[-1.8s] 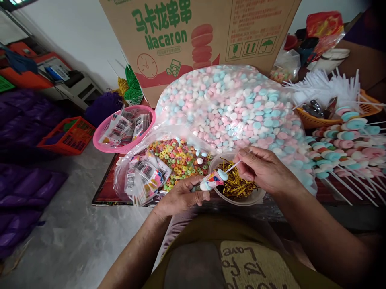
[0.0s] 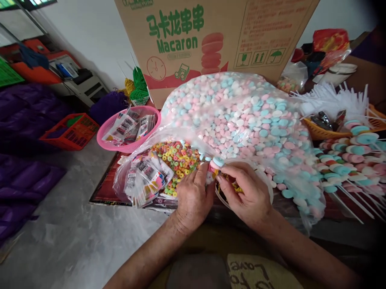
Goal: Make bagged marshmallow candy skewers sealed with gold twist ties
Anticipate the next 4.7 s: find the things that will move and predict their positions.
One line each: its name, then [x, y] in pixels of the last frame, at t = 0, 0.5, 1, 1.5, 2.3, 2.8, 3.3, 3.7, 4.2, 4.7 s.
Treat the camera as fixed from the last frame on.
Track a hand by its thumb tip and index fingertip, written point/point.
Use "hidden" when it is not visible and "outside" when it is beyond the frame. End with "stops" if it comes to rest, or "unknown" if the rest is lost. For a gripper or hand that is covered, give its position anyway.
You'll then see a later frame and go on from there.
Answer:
pastel marshmallow skewer: [217, 164] [216, 167] [223, 166] [220, 176] [221, 184] [221, 174] [210, 171] [219, 180] [238, 201] [241, 204]
clear printed candy bag: [210, 175] [210, 178] [212, 180] [211, 189] [208, 197] [206, 182] [199, 177] [206, 196] [230, 228] [235, 230]
left hand: [210, 180]/[207, 164] [214, 184]/[207, 162] [225, 193]/[224, 182] [228, 203]/[225, 191] [216, 186]/[224, 193] [219, 199]/[220, 182] [207, 182]/[201, 171] [217, 187]/[214, 175] [231, 198]/[228, 189] [233, 204]/[238, 206]
right hand: [223, 177]/[217, 172] [222, 175]/[222, 181] [245, 156]/[244, 160] [238, 149]/[233, 162] [235, 148]/[243, 162] [242, 138]/[250, 157] [244, 150]/[251, 171] [243, 146]/[251, 166] [248, 150]/[260, 168] [243, 150]/[254, 174]

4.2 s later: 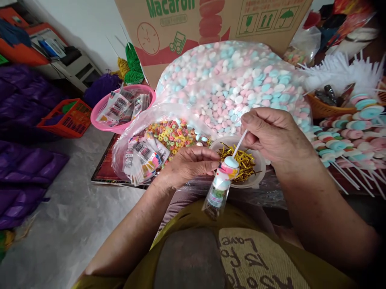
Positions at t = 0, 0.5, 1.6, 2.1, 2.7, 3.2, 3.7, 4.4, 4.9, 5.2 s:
pastel marshmallow skewer: [228, 168] [231, 171] [222, 176] [221, 173] [219, 174] [220, 175] [217, 180] [209, 177] [210, 179] [206, 168]
clear printed candy bag: [218, 191] [223, 193] [215, 197] [214, 193] [213, 193] [214, 194] [213, 196] [203, 187] [204, 190] [203, 176]
left hand: [221, 165]/[220, 158] [223, 172]/[228, 175] [215, 180]/[213, 177] [214, 176]/[216, 172] [215, 172]/[209, 174] [216, 176]/[213, 176] [219, 164]/[211, 170] [213, 159]/[218, 169] [213, 164]/[213, 170] [204, 156]/[204, 164]
right hand: [240, 114]/[252, 135] [235, 117]/[245, 143] [225, 124]/[235, 144] [224, 125]/[233, 142] [221, 127]/[228, 144] [220, 127]/[228, 145] [206, 138]/[222, 153] [212, 139]/[225, 156] [213, 137]/[223, 159] [219, 140]/[219, 154]

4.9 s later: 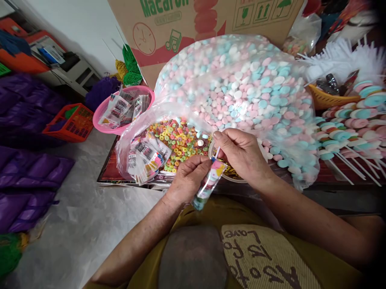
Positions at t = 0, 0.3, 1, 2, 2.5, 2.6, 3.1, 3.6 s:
pastel marshmallow skewer: [212, 174] [207, 164] [204, 156] [202, 158] [202, 159] [199, 156] [216, 147] [207, 143]
clear printed candy bag: [207, 185] [205, 172] [201, 164] [200, 167] [200, 168] [197, 166] [212, 156] [206, 152]
gold twist tie: hidden hidden hidden hidden hidden hidden [235, 128] [243, 121]
left hand: [214, 160]/[215, 166] [205, 152]/[205, 161] [218, 165]/[221, 170] [211, 174]/[214, 172] [207, 155]/[202, 158] [206, 153]/[202, 157] [226, 142]/[224, 139] [219, 134]/[214, 141]
right hand: [214, 133]/[224, 154] [219, 135]/[220, 150] [207, 152]/[215, 162] [217, 176]/[227, 187] [227, 146]/[227, 149] [228, 140]/[228, 143] [230, 134]/[228, 127] [235, 138]/[235, 143]

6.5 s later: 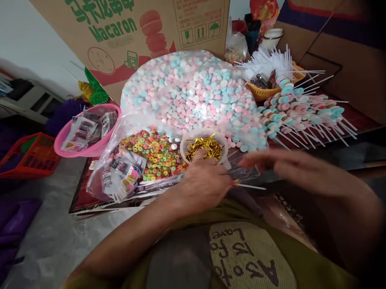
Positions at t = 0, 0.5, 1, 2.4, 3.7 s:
left hand: [234, 185]/[228, 192] [171, 189]/[175, 185] [70, 193]/[76, 188] [127, 159]/[129, 160] [120, 150]/[121, 153]

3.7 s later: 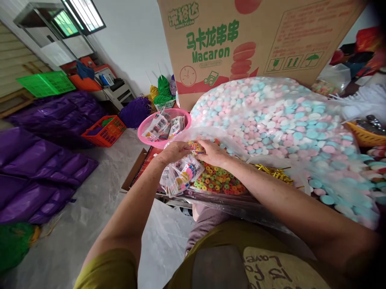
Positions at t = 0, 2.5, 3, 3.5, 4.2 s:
clear printed candy bag: [189, 150] [272, 170] [269, 172] [272, 178] [271, 178]
pastel marshmallow skewer: hidden [334, 179] [331, 184] [338, 180] [331, 189]
left hand: [191, 151]/[189, 154] [255, 169]/[256, 169] [252, 169]/[255, 169] [274, 186]/[265, 188] [263, 184]/[272, 181]
right hand: [198, 153]/[197, 150] outside/[374, 187] [384, 205]/[374, 194] [367, 203]/[355, 192] [374, 207]/[361, 192]

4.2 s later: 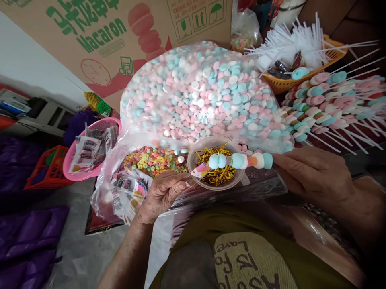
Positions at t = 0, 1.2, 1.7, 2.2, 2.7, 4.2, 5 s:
clear printed candy bag: [193, 175] [195, 183] [192, 183] [195, 182] [204, 195] [191, 191] [188, 190]
pastel marshmallow skewer: [246, 161] [226, 176] [221, 179] [213, 181] [220, 190] [212, 183] [212, 183]
left hand: [185, 187]/[194, 179] [210, 194]/[203, 179] [209, 189]/[194, 177] [214, 194]/[199, 181] [228, 222]/[215, 192] [208, 197]/[194, 185] [198, 199]/[191, 178]
right hand: [277, 165]/[264, 157] [254, 169]/[257, 178] [259, 176]/[256, 183] [244, 175]/[241, 183] [247, 188]/[243, 189] [241, 179]/[231, 181] [240, 180]/[241, 186]

